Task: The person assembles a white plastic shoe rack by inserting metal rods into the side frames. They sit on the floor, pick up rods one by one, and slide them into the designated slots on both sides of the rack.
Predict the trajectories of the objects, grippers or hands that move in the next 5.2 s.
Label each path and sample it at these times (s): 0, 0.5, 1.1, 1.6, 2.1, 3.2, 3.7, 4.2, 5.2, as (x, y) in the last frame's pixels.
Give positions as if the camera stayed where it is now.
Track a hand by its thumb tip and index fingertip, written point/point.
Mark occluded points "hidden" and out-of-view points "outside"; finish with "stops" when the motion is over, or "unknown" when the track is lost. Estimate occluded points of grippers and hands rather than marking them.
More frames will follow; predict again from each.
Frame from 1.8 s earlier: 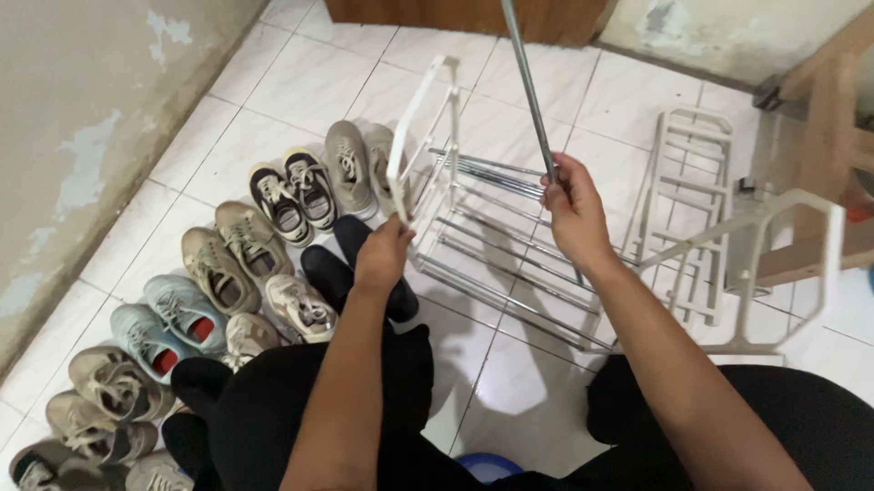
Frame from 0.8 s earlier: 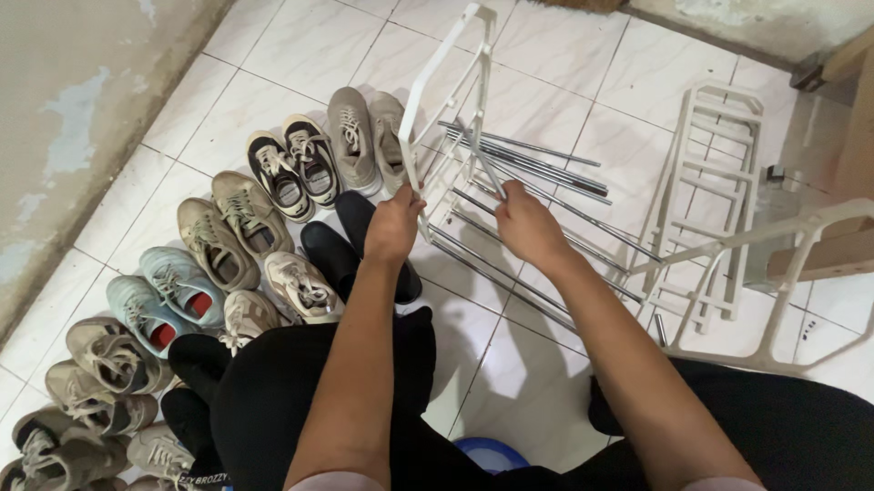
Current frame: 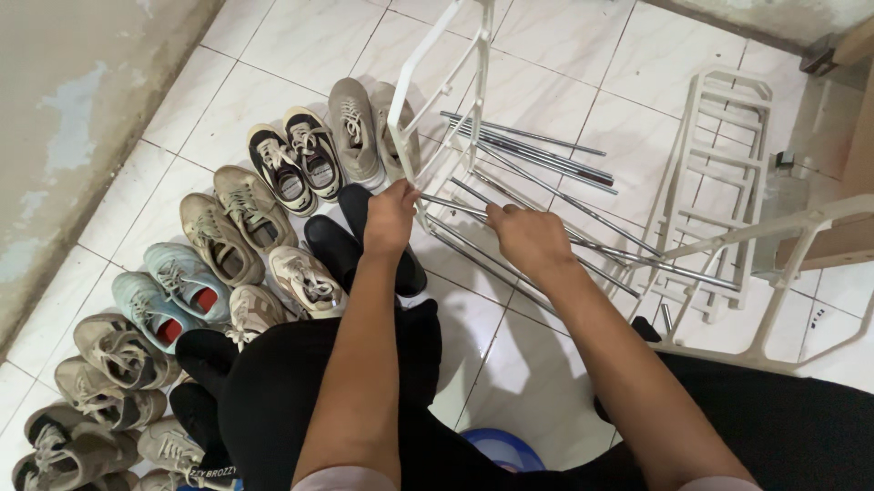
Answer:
white plastic shoe rack with metal rods: (563, 236) (567, 231) (565, 230) (563, 230) (563, 225) (559, 220) (559, 220) (565, 225) (565, 214)
chrome metal rod: (576, 241) (564, 252) (559, 262) (572, 252) (567, 245) (548, 247) (547, 246) (556, 242) (547, 234)
left hand: (418, 191)/(413, 192) (432, 194)/(425, 187) (428, 196)/(424, 190) (432, 198)/(424, 197) (433, 199)/(424, 201) (437, 188)/(432, 182) (434, 187)/(428, 182) (435, 188)/(428, 183) (582, 260)/(593, 254)
right hand: (499, 226)/(495, 222) (503, 230)/(485, 206) (499, 239)/(486, 212) (483, 221)/(492, 219) (480, 213)/(488, 229) (467, 200)/(474, 214) (457, 202)/(471, 206) (458, 198)/(470, 211) (646, 333)/(671, 333)

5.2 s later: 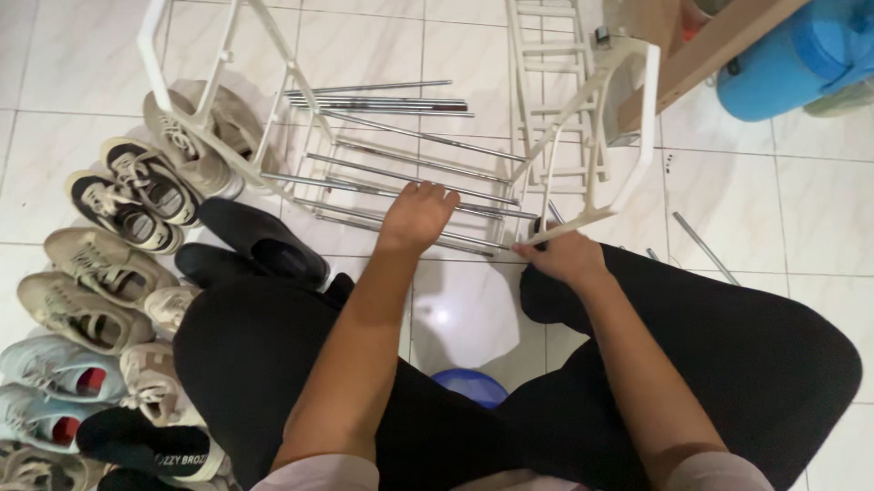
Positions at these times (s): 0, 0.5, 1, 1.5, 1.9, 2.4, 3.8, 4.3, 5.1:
white plastic shoe rack with metal rods: (410, 170) (408, 166) (410, 165) (409, 166) (398, 174) (393, 173) (390, 180) stops
chrome metal rod: (400, 196) (399, 200) (404, 200) (399, 200) (396, 211) (396, 209) (399, 244) stops
chrome metal rod: (369, 87) (369, 87) (369, 87) (369, 87) (369, 87) (369, 87) (369, 87) (369, 87) (339, 90)
left hand: (440, 209)/(449, 199) (474, 213)/(445, 205) (476, 211)/(449, 206) (491, 217)/(467, 205) (497, 210)/(466, 214) (498, 205)/(468, 212) (407, 201)/(392, 196) (348, 118)/(343, 110) (340, 107)/(333, 91)
right hand: (519, 254)/(544, 244) (527, 221)/(536, 207) (534, 215)/(541, 205) (528, 200)/(540, 175) (537, 178)/(532, 192) (532, 184)/(530, 195) (435, 159)/(445, 116) (423, 110)/(431, 112) (426, 97)/(425, 89)

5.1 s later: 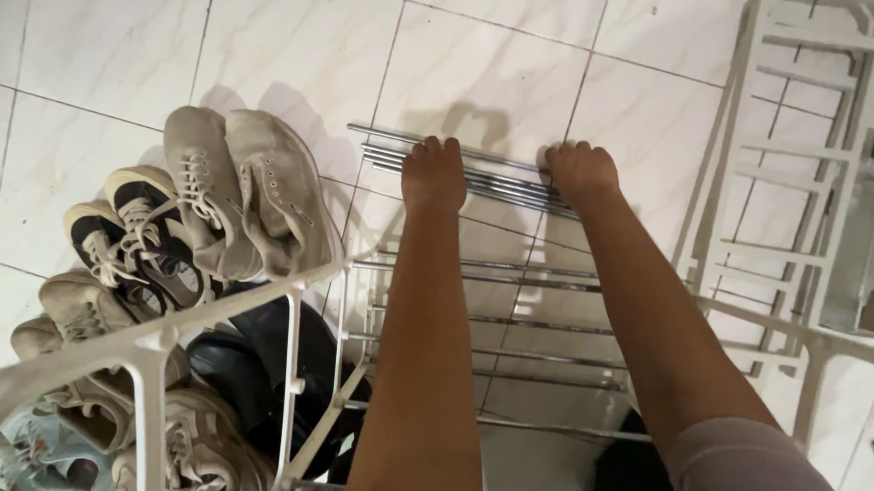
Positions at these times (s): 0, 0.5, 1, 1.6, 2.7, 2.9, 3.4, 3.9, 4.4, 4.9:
white plastic shoe rack with metal rods: (505, 341) (505, 341) (505, 341) (505, 341) (535, 419) (536, 444) (536, 444) (533, 444) (536, 437) (544, 378)
chrome metal rod: (451, 147) (435, 91) (481, 105) (601, 458) (564, 384) (569, 366) (556, 383) (576, 394) (580, 404) (579, 384)
left hand: (451, 177)/(445, 153) (458, 177)/(451, 145) (498, 270)/(496, 233) (448, 445)/(427, 398) (337, 371)/(308, 334) (350, 380)/(300, 355) (232, 457)/(226, 457) (349, 375)/(347, 353) (348, 368)/(361, 364) (365, 337)/(358, 320)
right hand: (560, 173)/(559, 160) (546, 183)/(546, 172) (586, 274)/(580, 258) (687, 475)/(672, 448) (489, 383)/(490, 365) (440, 372)/(465, 354) (456, 381)/(421, 350) (425, 387)/(451, 372) (435, 395)/(419, 371) (428, 383)/(416, 367)

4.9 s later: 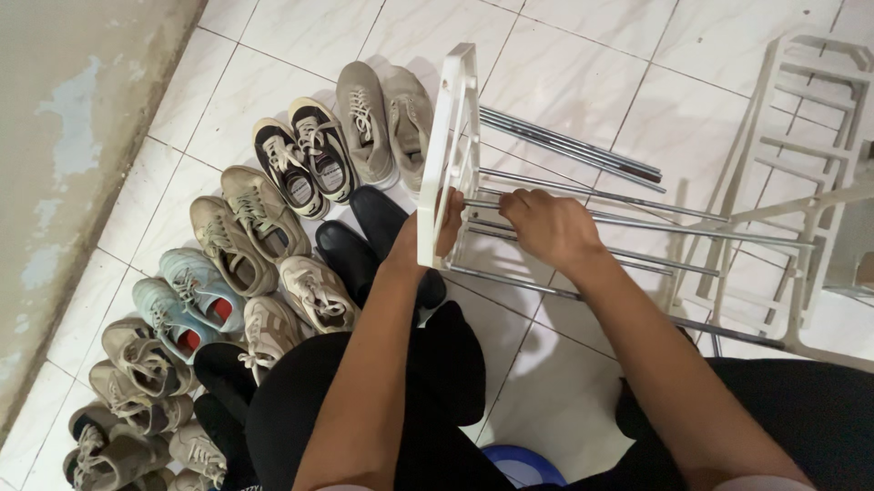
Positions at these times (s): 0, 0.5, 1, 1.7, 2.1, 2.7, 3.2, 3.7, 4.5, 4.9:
white plastic shoe rack with metal rods: (601, 245) (600, 240) (602, 236) (602, 231) (603, 236) (602, 240) (608, 247) (609, 237) (584, 227) (580, 215)
chrome metal rod: (636, 224) (627, 222) (626, 216) (631, 219) (607, 227) (624, 231) (613, 246) (599, 226) (616, 250) (598, 228)
left hand: (454, 209)/(450, 196) (459, 205)/(453, 209) (464, 209)/(459, 197) (462, 213)/(460, 191) (470, 211)/(461, 199) (462, 192)/(467, 201) (467, 195)/(464, 216) (344, 164)/(331, 150) (701, 264)/(711, 233) (685, 247)/(683, 231)
right hand: (514, 215)/(506, 206) (496, 209)/(497, 209) (485, 203)/(497, 214) (497, 210)/(486, 196) (470, 199)/(465, 207) (509, 215)/(529, 214) (503, 218)/(514, 228) (550, 226)/(559, 205) (769, 349)/(782, 353) (852, 312)/(848, 309)

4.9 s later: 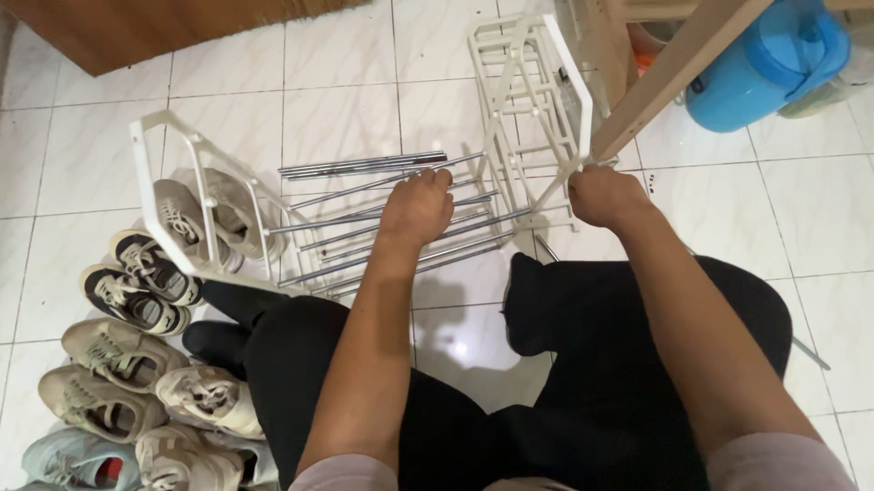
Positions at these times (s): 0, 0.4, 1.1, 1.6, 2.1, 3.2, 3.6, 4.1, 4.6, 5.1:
white plastic shoe rack with metal rods: (393, 215) (395, 217) (394, 215) (394, 213) (396, 210) (385, 208) (384, 208) (388, 213) (397, 210) (377, 226)
chrome metal rod: (385, 213) (389, 215) (395, 205) (398, 199) (401, 196) (389, 199) (387, 197) (388, 200) (390, 201) (380, 241)
left hand: (448, 198)/(442, 188) (450, 211)/(456, 189) (449, 197)/(451, 197) (451, 205)/(449, 192) (479, 189)/(457, 191) (485, 182)/(468, 189) (486, 183)/(467, 184) (438, 200)/(418, 192) (404, 216)/(384, 197) (351, 186)/(335, 182)
right hand: (575, 192)/(578, 192) (518, 178)/(529, 154) (518, 172)/(517, 161) (523, 174)/(521, 166) (521, 178)/(520, 170) (514, 175)/(513, 164) (512, 173)/(514, 160) (553, 226)/(561, 219) (451, 247)/(459, 244) (389, 180)/(398, 179)

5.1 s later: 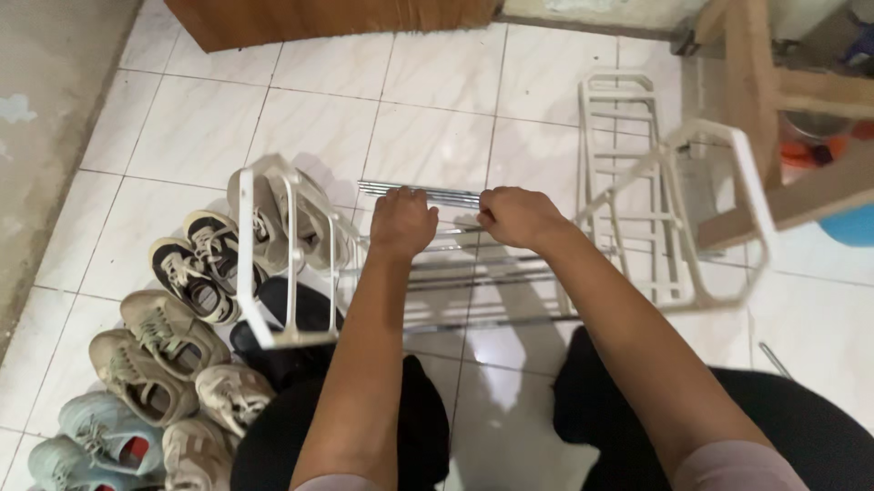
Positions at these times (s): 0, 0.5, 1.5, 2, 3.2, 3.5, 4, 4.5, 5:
white plastic shoe rack with metal rods: (471, 259) (471, 259) (471, 259) (471, 259) (484, 285) (490, 277) (488, 282) stops
chrome metal rod: hidden (430, 187) (444, 190) (443, 167) (518, 214) (525, 219) (519, 227) (501, 234) (503, 240)
left hand: (435, 211)/(418, 202) (398, 181)/(397, 183) (400, 209)/(404, 197) (396, 183)/(397, 177) (378, 279)/(343, 253) (366, 264)/(324, 243) (342, 256)/(321, 225) (355, 254)/(333, 233) (351, 248)/(347, 245)
right hand: (482, 218)/(490, 217) (472, 190)/(471, 189) (465, 202)/(471, 203) (476, 166)/(474, 161) (510, 226)/(491, 199) (512, 235)/(505, 217) (498, 245)/(489, 232) (468, 247)/(456, 228) (443, 240)/(439, 222)

